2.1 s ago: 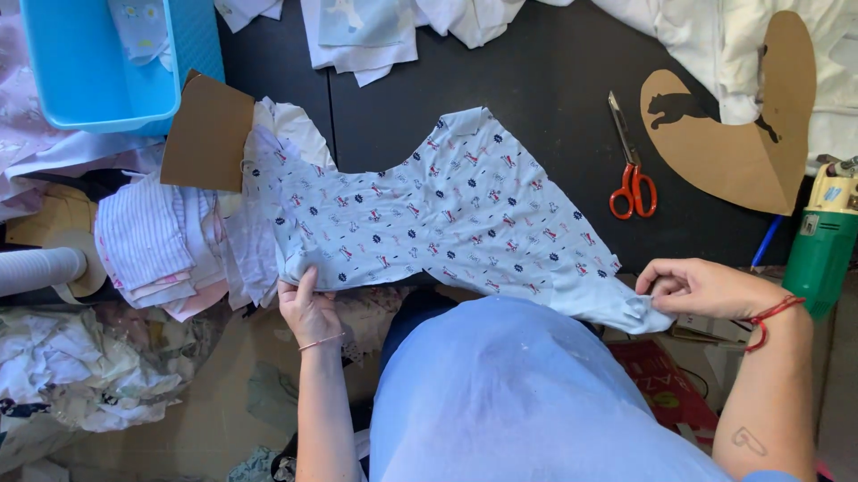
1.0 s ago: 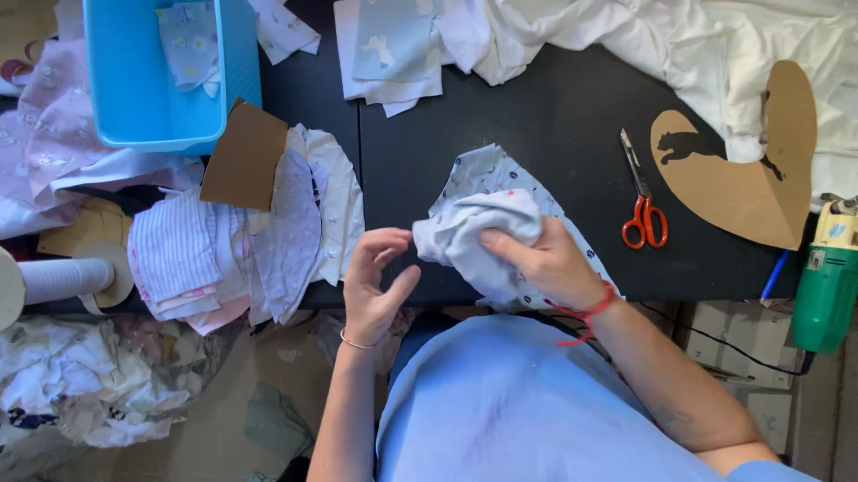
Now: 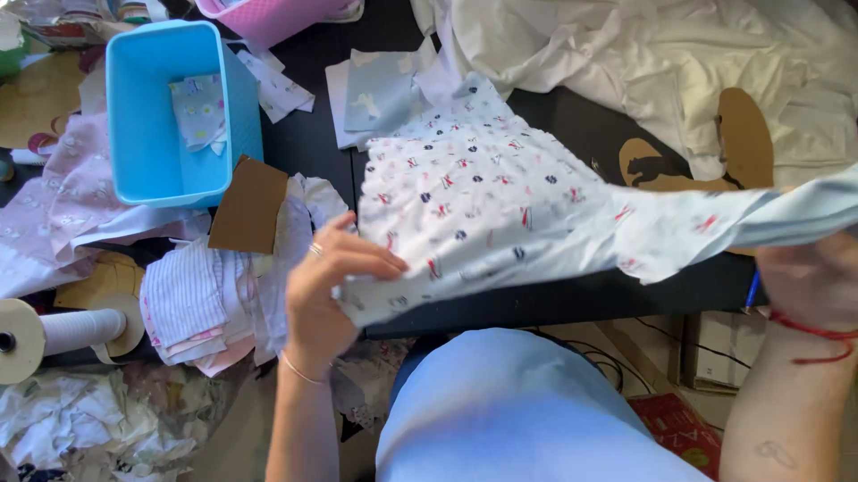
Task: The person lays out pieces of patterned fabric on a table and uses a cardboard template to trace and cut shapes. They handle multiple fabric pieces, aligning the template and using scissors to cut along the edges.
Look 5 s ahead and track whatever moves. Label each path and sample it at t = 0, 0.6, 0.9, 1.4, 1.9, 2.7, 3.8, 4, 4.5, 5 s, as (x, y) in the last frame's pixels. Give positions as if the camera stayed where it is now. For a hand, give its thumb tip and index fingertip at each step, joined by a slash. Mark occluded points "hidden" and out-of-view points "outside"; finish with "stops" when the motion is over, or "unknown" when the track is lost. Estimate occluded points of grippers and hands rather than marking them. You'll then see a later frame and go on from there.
light blue patterned fabric: (489, 208) (473, 219) (472, 218) (478, 229) (473, 237) (476, 241) (479, 234) (474, 227) (473, 191) (479, 178)
curved cardboard template with cat logo: (737, 161) (737, 161) (737, 161) (737, 161) (737, 161) (737, 161) (737, 161) (737, 161) (737, 161) (693, 179)
left hand: (396, 276)/(388, 273) (421, 322)/(445, 316) (428, 331)/(447, 325) (433, 324)/(439, 308) (429, 324)/(428, 308) (439, 349)/(427, 356) (403, 262)/(410, 252) (404, 257)/(414, 248) (401, 220)/(404, 211) (486, 230)/(501, 216)

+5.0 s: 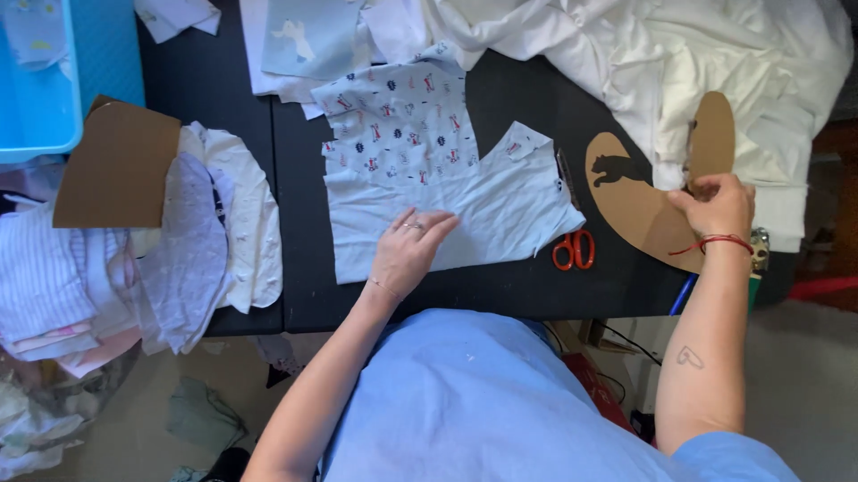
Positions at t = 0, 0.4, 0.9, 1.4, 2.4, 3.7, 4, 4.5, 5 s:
light blue patterned fabric: (436, 177) (436, 177) (436, 177) (436, 177) (436, 177) (431, 158) (422, 162) (423, 171) (442, 161)
curved cardboard template with cat logo: (668, 214) (674, 214) (727, 169) (403, 214) (422, 229) (396, 226) stops
left hand: (434, 230)/(453, 218) (455, 254)/(438, 203) (417, 258)/(420, 239) (433, 238)/(428, 226) (344, 233)/(335, 222) (472, 254)/(483, 243) (453, 260)/(448, 255) (441, 255)/(434, 257) (471, 255)/(483, 230)
right hand: (670, 195)/(695, 185) (665, 216)/(740, 197) (730, 210)/(754, 184) (479, 253)/(490, 211) (495, 263)/(500, 243) (541, 191)/(549, 190) (500, 295)/(496, 291) (476, 307)/(479, 303) (581, 193)/(582, 177)

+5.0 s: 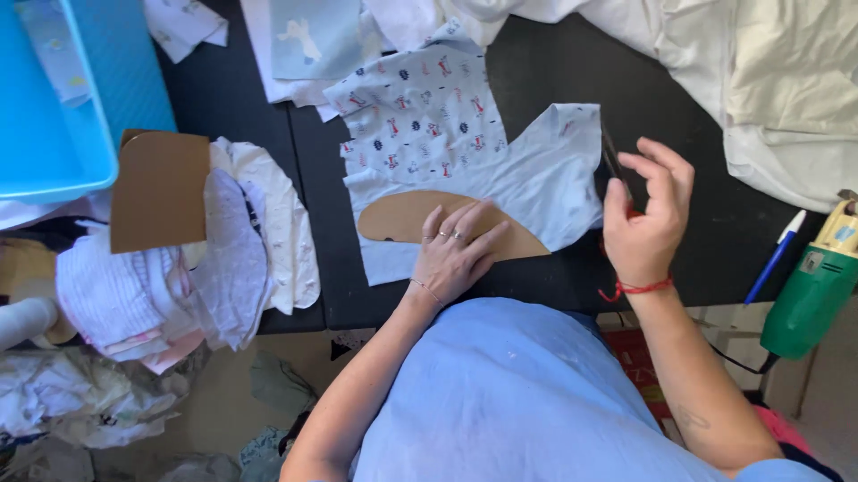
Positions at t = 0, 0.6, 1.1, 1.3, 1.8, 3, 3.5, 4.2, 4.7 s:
light blue patterned fabric: (456, 161) (456, 161) (456, 161) (456, 161) (456, 161) (464, 166) (458, 168) (433, 133) (516, 183)
curved cardboard template with cat logo: (429, 218) (429, 218) (429, 218) (429, 218) (443, 226) (590, 249) stops
left hand: (496, 252)/(507, 226) (474, 278)/(492, 235) (474, 279)/(492, 236) (451, 257)/(462, 239) (339, 225)/(337, 211) (364, 183)/(346, 174) (400, 270)/(384, 277) (441, 233)/(406, 191) (375, 285)/(386, 245)
right hand: (614, 184)/(614, 168) (525, 398)/(516, 391) (591, 341)/(571, 323) (623, 344)/(621, 349) (507, 252)/(512, 213) (689, 141)/(706, 122) (537, 253)/(535, 228) (383, 226)/(386, 218) (579, 191)/(642, 196)

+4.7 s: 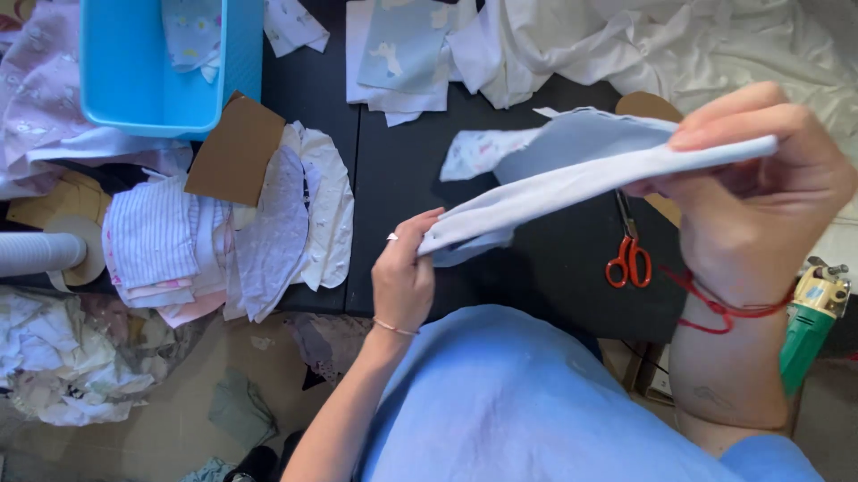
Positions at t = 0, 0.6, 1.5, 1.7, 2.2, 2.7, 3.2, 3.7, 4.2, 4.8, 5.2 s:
light blue patterned fabric: (563, 167) (505, 85) (485, 152) stops
curved cardboard template with cat logo: (650, 114) (650, 114) (661, 152) (668, 153) (493, 214) (503, 215) (493, 218) (493, 219) (604, 202) (516, 220) (520, 217)
left hand: (422, 251)/(441, 216) (304, 152)/(355, 111) (464, 244)/(465, 210) (458, 246)/(447, 206) (393, 237)/(401, 218) (414, 226)/(420, 209) (415, 203)/(413, 195) (417, 206)/(413, 189) (456, 201)/(449, 181) (443, 256)/(438, 243) (443, 259)/(428, 245)
right hand: (629, 143)/(674, 142) (717, 108)/(755, 124) (662, 202)/(708, 193) (685, 202)/(696, 197) (537, 233)/(538, 202) (594, 219)/(594, 205) (574, 249)/(574, 235) (556, 253)/(572, 225) (587, 219)/(604, 216) (540, 214)/(568, 199) (588, 207)/(607, 186)

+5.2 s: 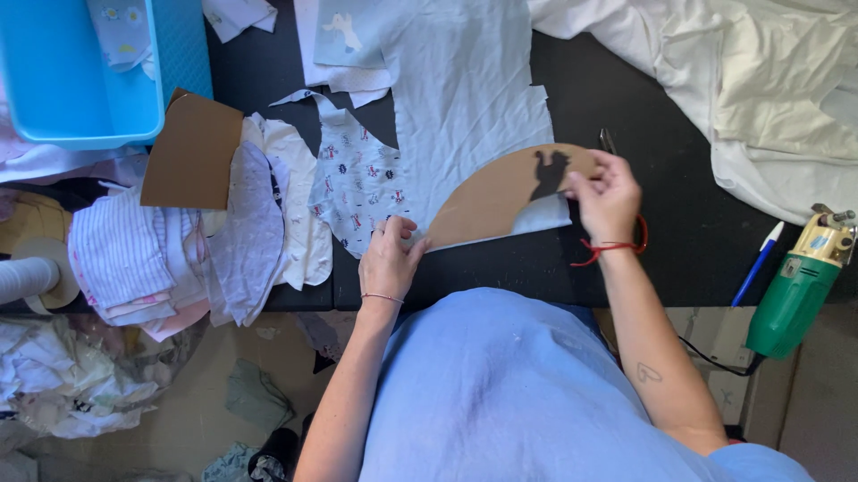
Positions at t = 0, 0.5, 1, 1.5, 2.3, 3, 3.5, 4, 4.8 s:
light blue patterned fabric: (449, 127) (445, 135) (427, 158) (433, 384) outside outside outside outside hidden
curved cardboard template with cat logo: (507, 191) (651, 176) stops
white fabric with pink and teal print: hidden hidden hidden (352, 323) (352, 323) (352, 323) (358, 333) (253, 446) (339, 448)
left hand: (428, 245)/(411, 232) (418, 236)/(407, 235) (417, 343)/(409, 344) outside/(361, 461) outside (381, 387)/(378, 383) (426, 334)/(419, 337) (344, 451)/(344, 439) (259, 459)/(255, 438)
right hand: (578, 176)/(598, 151) (623, 194)/(652, 172) (494, 210)/(485, 204) outside outside (374, 329)/(373, 324) (367, 319)/(360, 314) (265, 440)/(267, 437) outside

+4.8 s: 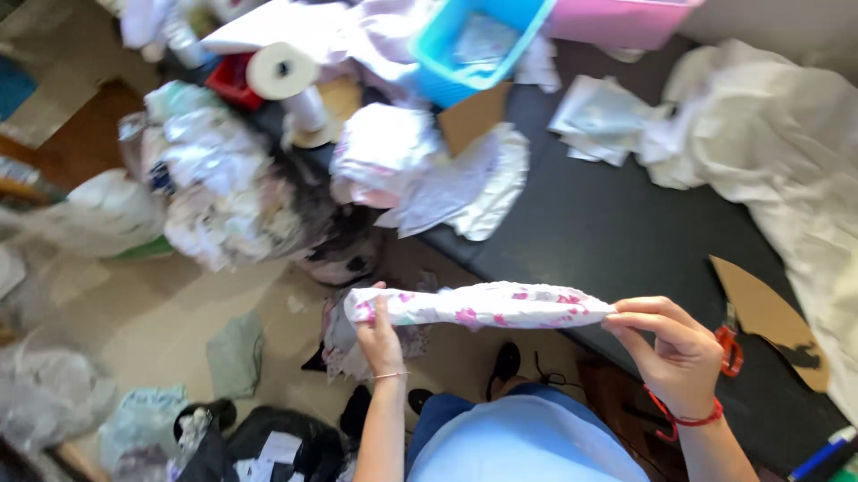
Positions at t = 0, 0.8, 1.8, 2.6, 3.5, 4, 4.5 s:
white fabric with pink and teal print: (483, 305) (639, 231) (737, 158) (590, 257) (592, 248) (593, 242) (588, 235)
left hand: (380, 298)/(379, 286) (633, 123)/(617, 92) (708, 111)/(684, 117) (521, 291)/(516, 278) (591, 190)/(586, 186) (607, 164)/(604, 160) (630, 230)/(637, 227)
right hand: (609, 326)/(609, 321) (744, 254)/(743, 228) outside (619, 346)/(621, 336) (665, 269)/(675, 263) (694, 244)/(704, 243) (661, 244)/(664, 225)

